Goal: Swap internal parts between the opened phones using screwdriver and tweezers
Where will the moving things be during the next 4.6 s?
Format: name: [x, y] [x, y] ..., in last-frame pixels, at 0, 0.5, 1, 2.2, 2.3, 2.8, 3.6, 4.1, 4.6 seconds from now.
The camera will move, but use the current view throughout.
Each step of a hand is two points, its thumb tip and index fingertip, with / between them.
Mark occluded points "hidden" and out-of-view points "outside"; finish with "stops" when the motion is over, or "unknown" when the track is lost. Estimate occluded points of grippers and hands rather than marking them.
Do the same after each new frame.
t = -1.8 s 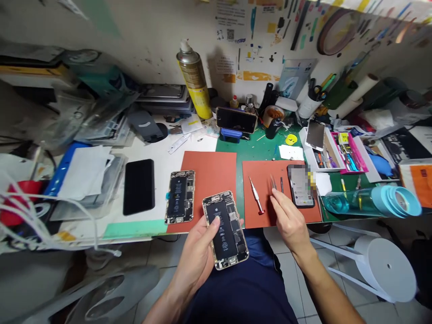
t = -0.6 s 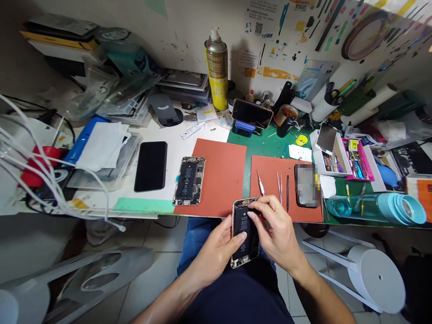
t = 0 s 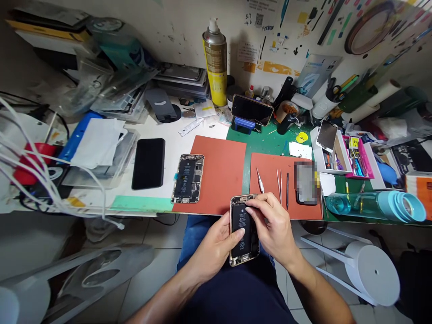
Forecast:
opened phone with white-gold frame: [244, 229] [236, 216] [236, 219] [237, 218] [237, 217] [234, 215] [233, 213] [235, 214] [236, 215]
left hand: [247, 228]/[250, 208] [240, 206]/[240, 201] [239, 205]/[241, 200] [242, 200]/[243, 201] [241, 199]/[242, 200] [237, 196]/[240, 198] [227, 190]/[234, 195] [222, 191]/[234, 194] [238, 207]/[239, 198]
right hand: [253, 207]/[244, 204] [241, 230]/[245, 215] [239, 229]/[242, 215] [237, 229]/[238, 227] [237, 228]/[238, 226] [235, 224]/[234, 222] [234, 233]/[235, 227] [236, 231]/[235, 224] [236, 232]/[236, 222]

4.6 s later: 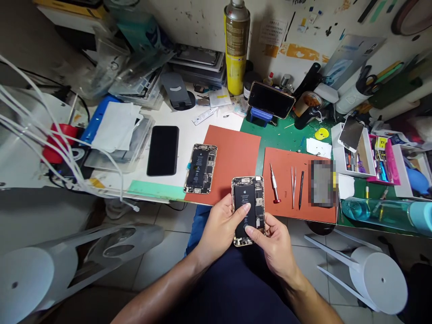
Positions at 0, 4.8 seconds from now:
opened phone with white-gold frame: [248, 210] [242, 174]
right hand: [248, 228]/[246, 217] [285, 216]/[280, 219]

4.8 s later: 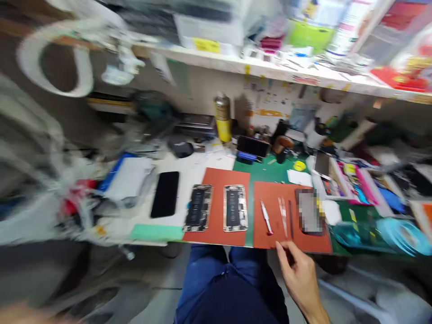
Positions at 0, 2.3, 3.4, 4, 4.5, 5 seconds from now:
large clear plastic bag: hidden outside [202, 277] [199, 273] [195, 269] [194, 270]
right hand: [277, 246]/[274, 251] outside [196, 283]/[205, 251] [195, 277]/[198, 249] [200, 267]/[204, 244] [194, 276]/[197, 249]

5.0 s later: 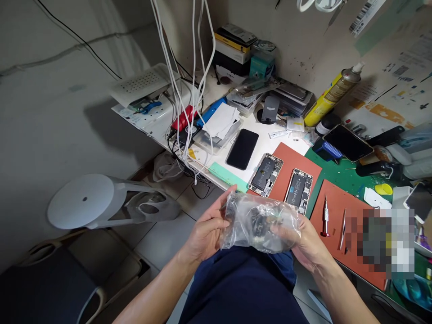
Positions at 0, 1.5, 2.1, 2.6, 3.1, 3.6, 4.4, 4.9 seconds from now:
large clear plastic bag: [259, 222] [249, 191] [251, 154] [252, 128] stops
bundle of bagged phone parts with green stickers: hidden [319, 211] [328, 223] [328, 222] [343, 237] [349, 239] [340, 240] [341, 248]
left hand: [230, 223]/[234, 188] [230, 174]/[227, 163] unknown
right hand: [273, 229]/[268, 208] [322, 209]/[319, 195] [336, 225]/[333, 208] [332, 225]/[326, 209] [352, 240]/[346, 225] [358, 243]/[351, 229] [351, 238]/[344, 225] [347, 247]/[339, 235]

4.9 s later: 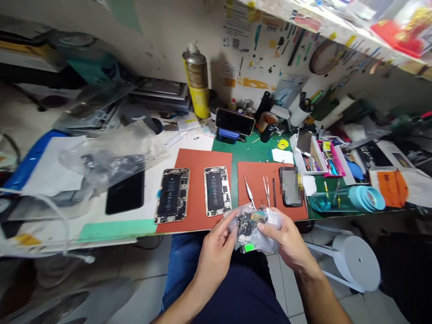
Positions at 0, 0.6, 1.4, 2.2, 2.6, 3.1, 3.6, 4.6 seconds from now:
bundle of bagged phone parts with green stickers: [255, 229] [285, 204] [278, 193] [279, 191] stops
small clear bag with dark parts: hidden [224, 214] [228, 208] [233, 212] [247, 215] [245, 215] [242, 221] [225, 242]
left hand: [241, 228]/[238, 211] [218, 211]/[219, 203] [216, 211]/[216, 199] [223, 222]/[231, 214] [225, 220]/[223, 217] [233, 223]/[227, 219] [231, 227]/[225, 218] [213, 235]/[208, 249]
right hand: [259, 224]/[259, 212] [286, 199]/[290, 191] [276, 190]/[281, 181] [268, 202]/[271, 179] [254, 207]/[249, 203] [252, 206]/[251, 203] [263, 199]/[243, 206] [252, 222]/[252, 221]

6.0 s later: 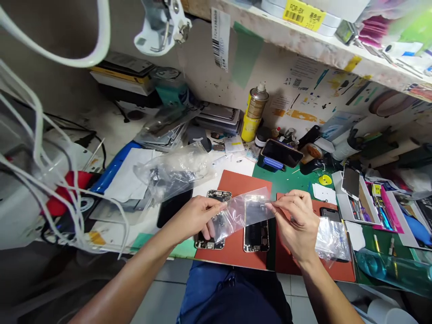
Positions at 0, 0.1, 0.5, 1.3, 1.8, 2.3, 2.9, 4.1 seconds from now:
small clear bag with dark parts: [241, 212] [240, 211] [244, 195] [234, 178] [235, 181] [231, 187] stops
left hand: [230, 205]/[226, 217] [228, 204]/[226, 214] [218, 188]/[220, 176] [217, 171]/[209, 175] [214, 170]/[208, 174] [239, 193]/[236, 185] [241, 198]/[236, 188] [236, 196]/[229, 188]
right hand: [272, 203]/[271, 206] [267, 203]/[266, 206] [275, 189]/[276, 193] [264, 186]/[263, 186] [250, 190]/[253, 183] [247, 191]/[246, 189] [247, 192]/[243, 187] [257, 191]/[258, 196]

